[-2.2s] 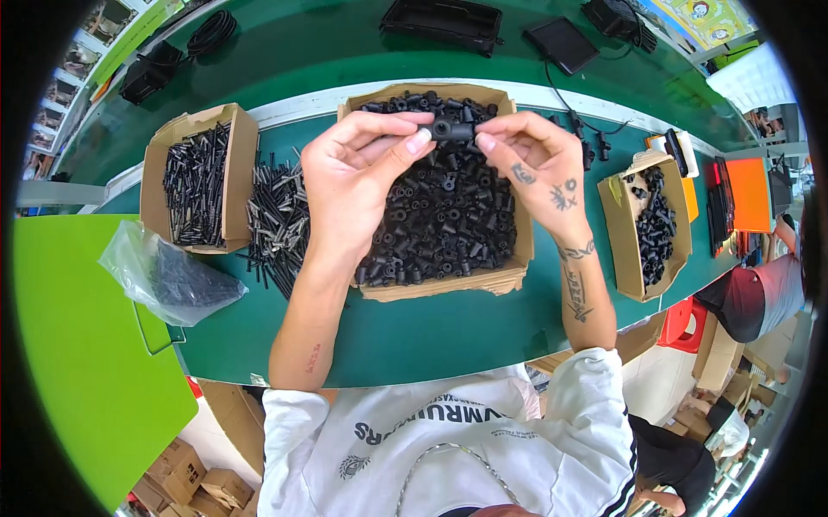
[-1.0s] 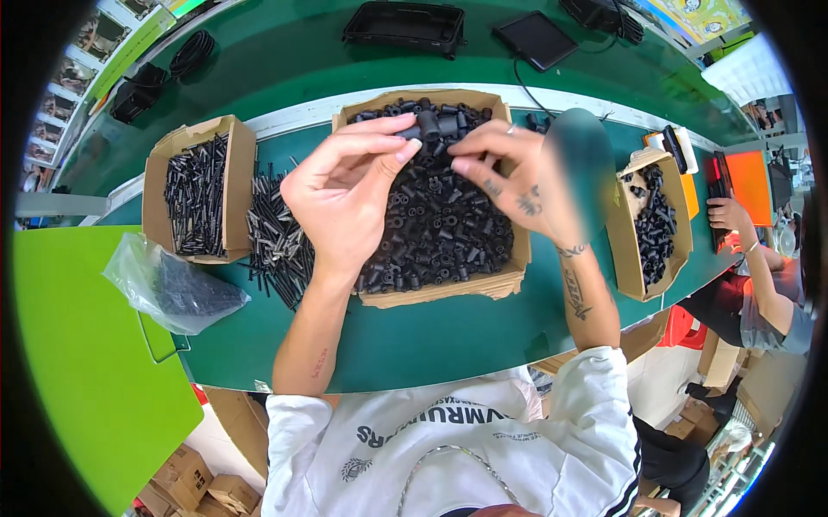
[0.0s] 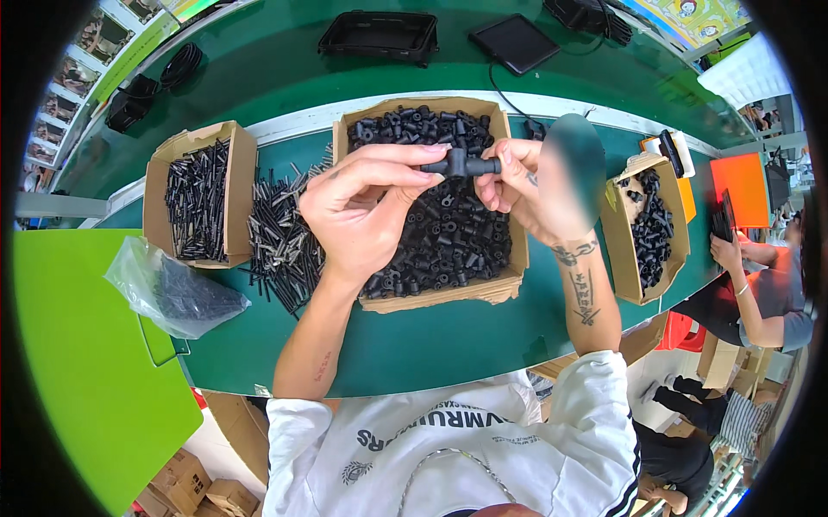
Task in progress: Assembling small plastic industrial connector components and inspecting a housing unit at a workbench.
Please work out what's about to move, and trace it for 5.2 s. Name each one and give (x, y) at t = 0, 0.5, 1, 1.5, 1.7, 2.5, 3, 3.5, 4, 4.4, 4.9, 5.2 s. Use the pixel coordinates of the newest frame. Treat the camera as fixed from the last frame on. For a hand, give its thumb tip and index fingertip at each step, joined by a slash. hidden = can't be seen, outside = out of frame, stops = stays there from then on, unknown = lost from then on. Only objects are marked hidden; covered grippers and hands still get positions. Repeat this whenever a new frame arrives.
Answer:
black plastic T-shaped connector: (457, 163) (480, 170) (461, 202) (461, 205) (469, 198) (584, 264) (543, 225) (522, 199) (526, 203) (529, 206) (524, 208) (522, 204)
black plastic housing unit: (379, 36) (379, 36) (379, 36) (379, 36) (379, 36) (387, 32) (456, 209) (441, 206) (433, 201) (429, 199) (432, 196) (433, 194)
left hand: (426, 173)/(427, 170) (450, 196)/(470, 188) (438, 159)/(456, 187) (442, 163)/(479, 186) (447, 154)/(484, 178) (358, 81)/(316, 14) (456, 240)/(465, 143) (462, 252)/(476, 163) stops
right hand: (496, 147)/(474, 173) (477, 196)/(488, 151) (458, 241)/(470, 200) (460, 246)/(470, 210) (469, 240)/(481, 200) (572, 288)/(596, 260) (542, 259)/(560, 216) (539, 234)/(536, 193) (536, 243)/(532, 196) (536, 241)/(528, 198) (524, 226)/(522, 201) (529, 232)/(533, 167)

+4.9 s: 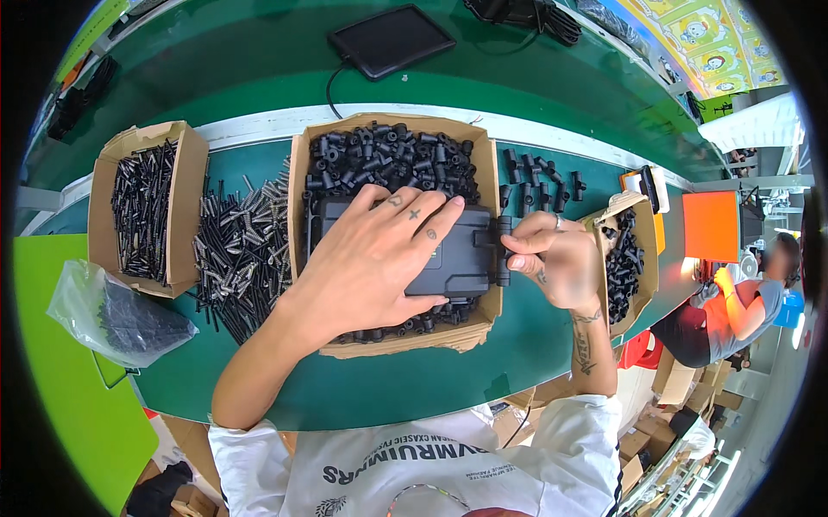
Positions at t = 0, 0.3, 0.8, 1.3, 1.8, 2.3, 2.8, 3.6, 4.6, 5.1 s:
black plastic T-shaped connector: (503, 251) (504, 249) (554, 222) hidden hidden hidden hidden hidden hidden hidden
black plastic housing unit: (410, 248) (413, 247) (428, 193) (446, 69) (455, 10) outside stops
small black plastic sleeve: hidden hidden hidden hidden hidden hidden hidden (435, 224) (431, 191) (427, 187)
black plastic T-shaped connector: hidden hidden hidden hidden hidden hidden hidden (632, 240) (463, 176) (452, 179)
right hand: (502, 270)/(502, 243) (508, 280)/(521, 208) (543, 261)/(572, 181) outside outside (570, 176)/(572, 171) (597, 275)/(609, 259) (635, 246)/(641, 245) (484, 166)/(489, 152) (473, 166)/(463, 184)

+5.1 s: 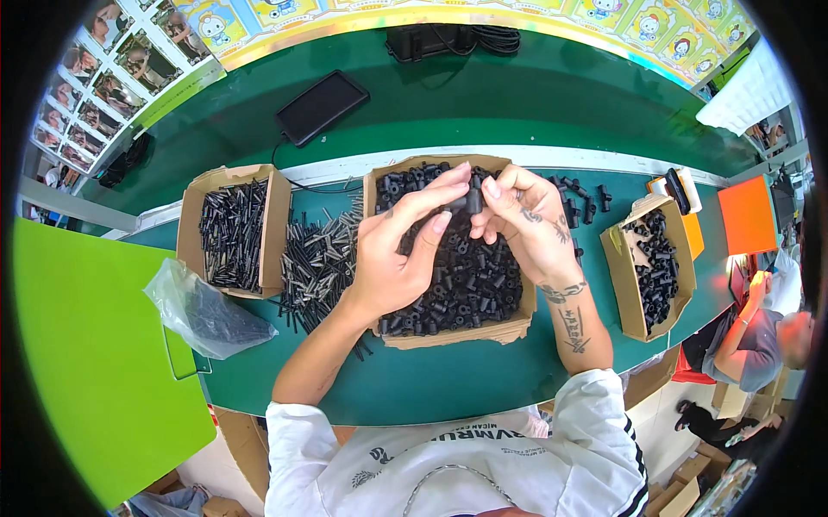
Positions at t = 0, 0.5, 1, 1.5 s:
right hand: (488, 185)/(486, 200) (479, 178)/(482, 205) (465, 223)/(462, 207) (471, 228)/(462, 214)

